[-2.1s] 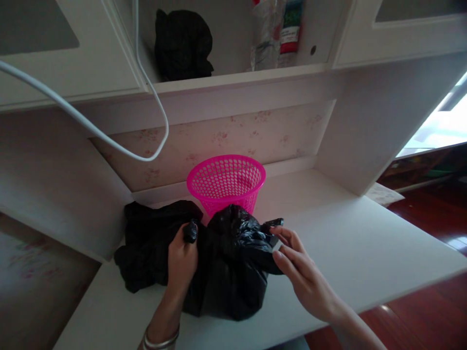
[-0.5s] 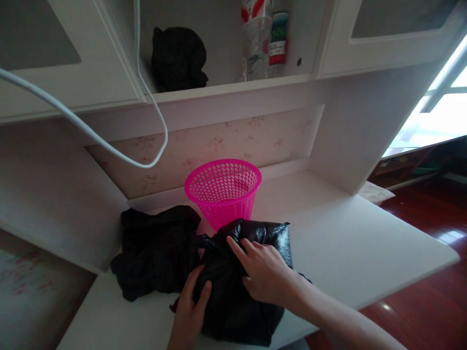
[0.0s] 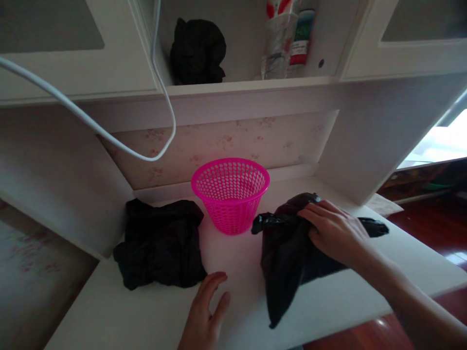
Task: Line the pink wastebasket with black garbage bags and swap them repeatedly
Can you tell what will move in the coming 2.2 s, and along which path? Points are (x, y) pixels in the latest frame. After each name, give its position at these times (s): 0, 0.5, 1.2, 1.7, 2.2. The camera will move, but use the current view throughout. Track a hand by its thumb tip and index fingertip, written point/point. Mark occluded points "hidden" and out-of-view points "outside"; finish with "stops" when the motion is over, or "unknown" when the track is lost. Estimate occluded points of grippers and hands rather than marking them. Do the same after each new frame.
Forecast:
tied full black garbage bag: (299, 248) (321, 239) (315, 236) stops
empty black garbage bag: (161, 243) (161, 243) (159, 248) (170, 268) (183, 268)
left hand: (225, 294)/(225, 278) (202, 277)/(205, 271) (140, 251)/(133, 250) (159, 280)/(156, 271) (140, 278)/(140, 274)
right hand: (314, 224)/(298, 218) (326, 210)/(311, 200) (263, 260)/(260, 259) (206, 262)/(206, 243) (265, 224)/(263, 219)

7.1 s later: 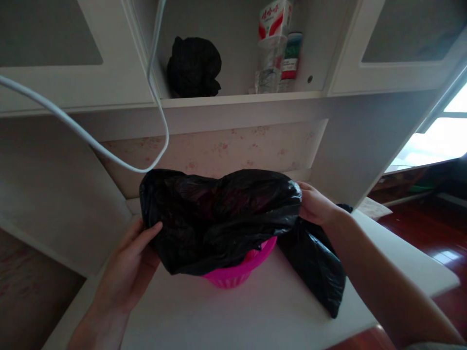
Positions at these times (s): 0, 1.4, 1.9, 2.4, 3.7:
empty black garbage bag: (217, 220) (214, 229) (219, 244) (223, 238) (228, 248)
left hand: (164, 221)/(163, 214) (161, 245)/(158, 232) (157, 259)/(166, 252) (155, 255)/(163, 248) (173, 223)/(157, 222)
right hand: (281, 179)/(273, 184) (287, 200)/(279, 192) (290, 221)/(280, 202) (287, 212)/(283, 203) (261, 192)/(261, 193)

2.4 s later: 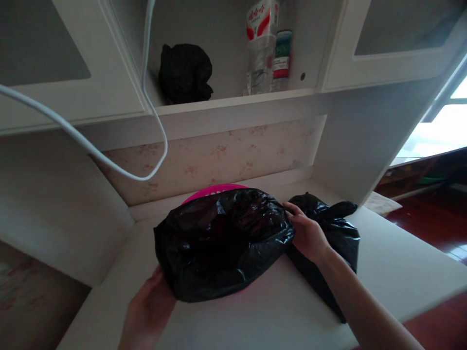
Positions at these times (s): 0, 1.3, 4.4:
empty black garbage bag: (223, 243) (228, 253) (212, 264)
left hand: (154, 264)/(163, 256) (171, 230)/(156, 230) (166, 311)/(200, 309)
right hand: (287, 214)/(283, 204) (260, 194)/(261, 195) (267, 318)/(240, 286)

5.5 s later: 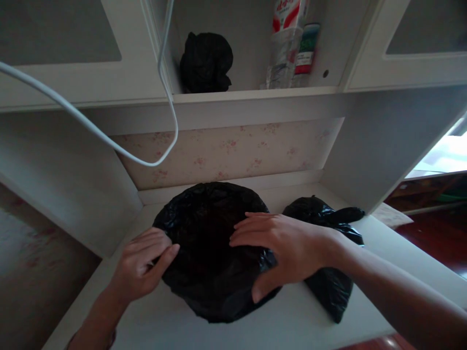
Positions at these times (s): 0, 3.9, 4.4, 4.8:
empty black garbage bag: (215, 251) (231, 252) stops
left hand: (174, 245)/(175, 262) (194, 275)/(195, 269) stops

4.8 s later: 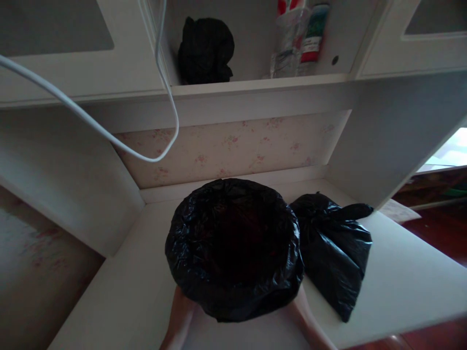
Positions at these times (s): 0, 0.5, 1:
left hand: (201, 275)/(201, 268) (195, 281)/(175, 256) (178, 276)/(166, 246)

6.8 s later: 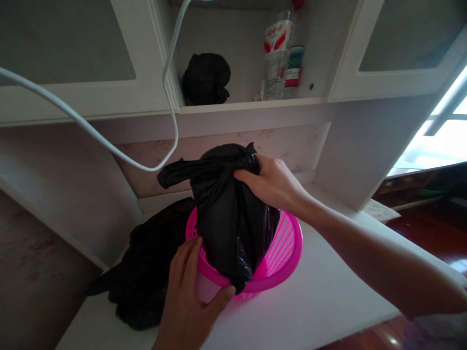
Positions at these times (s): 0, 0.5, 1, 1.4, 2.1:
tied full black garbage bag: (232, 209) (240, 228) (246, 227) (251, 231) (247, 224)
left hand: (223, 279)/(199, 239) (228, 271)/(219, 242) (240, 237)/(230, 244) (232, 229)/(233, 234) (201, 213)/(208, 216)
right hand: (237, 170)/(240, 174) (233, 229)/(241, 226) (249, 233)/(251, 231) (253, 202)/(247, 203) (272, 198)/(268, 204)

